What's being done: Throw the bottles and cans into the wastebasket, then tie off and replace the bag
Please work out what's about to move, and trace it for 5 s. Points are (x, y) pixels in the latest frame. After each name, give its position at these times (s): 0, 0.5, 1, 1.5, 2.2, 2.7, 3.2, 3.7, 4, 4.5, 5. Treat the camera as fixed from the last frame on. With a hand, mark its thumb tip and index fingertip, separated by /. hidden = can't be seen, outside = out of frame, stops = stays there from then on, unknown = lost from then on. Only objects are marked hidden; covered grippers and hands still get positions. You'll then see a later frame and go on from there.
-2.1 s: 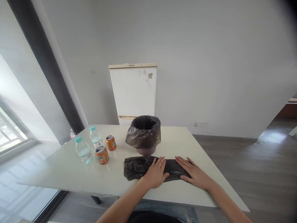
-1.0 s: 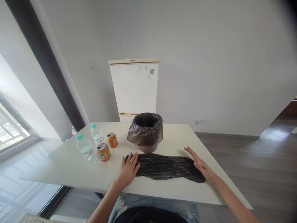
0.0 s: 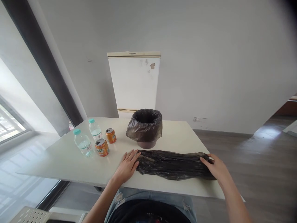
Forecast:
spare black trash bag: (173, 165) (172, 165) (154, 166) (152, 157) (146, 161) (145, 161) (145, 160) (145, 158) (147, 166) (148, 168) (149, 166)
left hand: (136, 162)/(141, 154) (167, 172)/(166, 156) (157, 168)/(157, 154) (137, 166)/(139, 155) (140, 164)/(141, 151) (140, 165)/(141, 154) (140, 164)/(141, 153) (140, 175)/(142, 166) (142, 177)/(143, 170) (140, 162)/(142, 150) (134, 160)/(139, 159)
right hand: (200, 157)/(203, 158) (199, 151)/(199, 147) (156, 151)/(154, 146) (137, 155)/(135, 153) (148, 153)/(144, 148) (146, 166)/(144, 153) (150, 160)/(146, 151) (151, 180)/(150, 164) (158, 176)/(157, 163) (156, 162)/(159, 152) (163, 160)/(160, 161)

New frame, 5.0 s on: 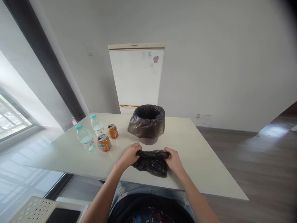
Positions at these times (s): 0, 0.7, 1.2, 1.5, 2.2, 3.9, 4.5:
spare black trash bag: (151, 162) (153, 167) (146, 160) (148, 161) (147, 159) (150, 161) (157, 158)
left hand: (136, 156)/(141, 155) (142, 178)/(142, 168) (136, 167)/(140, 160) (152, 165)/(152, 151) (148, 164)/(150, 151) (149, 166)/(150, 152) (155, 159)/(153, 148)
right hand: (165, 157)/(162, 158) (174, 154)/(165, 153) (150, 165)/(149, 150) (151, 165)/(147, 151) (150, 161)/(147, 149) (156, 153)/(154, 147) unknown

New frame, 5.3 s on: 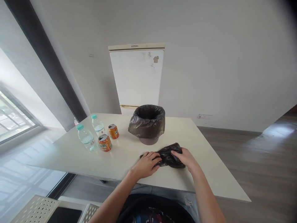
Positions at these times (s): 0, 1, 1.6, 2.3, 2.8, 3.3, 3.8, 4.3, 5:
spare black trash bag: (167, 157) (154, 157) (149, 166) (148, 165) (149, 165) (152, 165) (156, 164) (166, 154) (190, 146)
left hand: (159, 166)/(163, 160) (151, 161)/(153, 162) (142, 153)/(147, 152) (142, 153)/(147, 153) (145, 153)/(149, 152) (151, 159)/(153, 148) (148, 158)/(152, 149) (148, 155)/(151, 150) (147, 156)/(152, 152)
right hand: (172, 151)/(172, 151) (155, 161)/(153, 159) (148, 166)/(143, 153) (147, 165)/(144, 153) (146, 167)/(144, 153) (149, 167)/(147, 149) (159, 156)/(160, 153) (173, 149)/(174, 146) (197, 144)/(199, 143)

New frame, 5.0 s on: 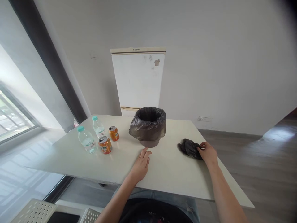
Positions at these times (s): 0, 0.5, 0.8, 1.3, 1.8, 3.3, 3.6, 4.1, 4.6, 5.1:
clear bottle with teal cap: (86, 140) (86, 140) (86, 140) (86, 140) (86, 140) (84, 139) (65, 123) (150, 103) (155, 116) (154, 117)
left hand: (148, 159)/(152, 155) (148, 159)/(152, 156) (149, 159)/(152, 159) (148, 161)/(151, 161) (143, 158)/(146, 159) (88, 133)/(76, 133) (74, 119)/(56, 117) (155, 98)/(149, 92) (159, 117)/(159, 106) (154, 121)/(156, 113)
right hand: (198, 147)/(200, 146) (184, 150)/(182, 146) (184, 148)/(182, 145) (154, 161)/(154, 163) (147, 160)/(148, 162) (148, 160)/(153, 161) stops

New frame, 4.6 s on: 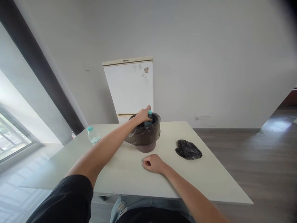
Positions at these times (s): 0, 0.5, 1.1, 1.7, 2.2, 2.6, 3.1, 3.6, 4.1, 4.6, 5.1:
clear bottle with teal cap: (94, 136) (94, 136) (94, 136) (94, 136) (93, 136) (113, 102) (139, 119) stops
orange soda can: (98, 155) (98, 155) (98, 155) (98, 155) (98, 155) (98, 155) (98, 155) (98, 155) (98, 155) (103, 156) (111, 133)
left hand: (152, 121)/(151, 111) (148, 126)/(150, 118) (148, 124)/(148, 117) (102, 119)/(96, 114) (95, 118)/(93, 118) (110, 94)/(111, 94) (139, 111)/(141, 110) (139, 124)/(142, 120) (132, 113)/(132, 110) (106, 152)/(102, 143) (109, 134)/(107, 128)

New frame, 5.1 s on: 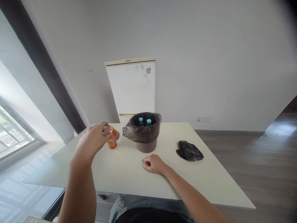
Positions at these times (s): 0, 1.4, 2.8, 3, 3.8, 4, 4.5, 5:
orange soda can: (112, 144) hidden (115, 114) hidden hidden hidden hidden hidden
left hand: (110, 133)/(108, 128) (142, 128)/(147, 128) (114, 115)/(114, 110) unknown
right hand: (145, 166)/(150, 167) (144, 166)/(150, 167) (144, 166)/(150, 167) (145, 166)/(150, 167) (145, 166)/(150, 167) (144, 166)/(150, 166) (149, 153)/(155, 156) (164, 127)/(162, 129)

